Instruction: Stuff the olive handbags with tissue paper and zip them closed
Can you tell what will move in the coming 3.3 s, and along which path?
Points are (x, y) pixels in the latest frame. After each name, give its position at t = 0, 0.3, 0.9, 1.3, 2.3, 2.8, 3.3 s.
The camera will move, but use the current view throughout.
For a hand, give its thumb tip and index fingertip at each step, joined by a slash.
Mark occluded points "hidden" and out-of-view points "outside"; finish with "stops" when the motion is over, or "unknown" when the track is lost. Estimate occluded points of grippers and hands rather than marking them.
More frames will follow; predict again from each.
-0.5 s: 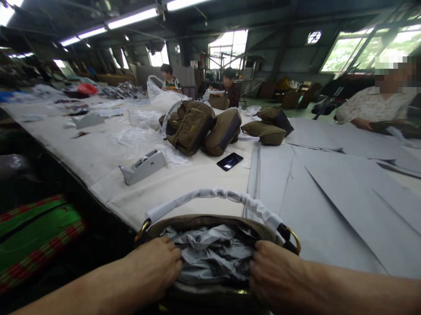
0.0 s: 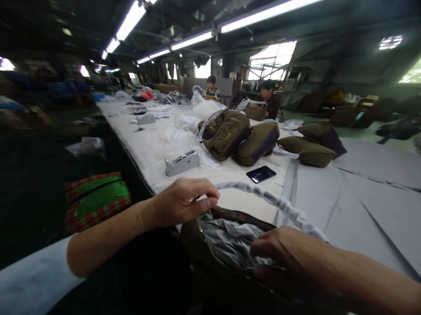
olive handbag with wrapped handle: (243, 267) (229, 259) (242, 245) (241, 242) (252, 199) stops
crumpled tissue paper stuffing: (234, 241) (231, 233) (228, 221) (235, 223) (240, 188) stops
flat white tissue paper sheet: (359, 241) (359, 241) (359, 241) (359, 241) outside outside outside
left hand: (207, 210)/(213, 208) (170, 238)/(172, 203) (203, 211)/(200, 198) (233, 226)/(228, 228) (264, 244)/(281, 240) (326, 269)/(325, 269) (341, 284)/(330, 290)
right hand: (263, 274)/(268, 278) (217, 246)/(203, 235) (238, 215)/(228, 206) (251, 221)/(242, 212) (339, 278)/(332, 274) (353, 282)/(352, 285) (357, 275)/(357, 281)

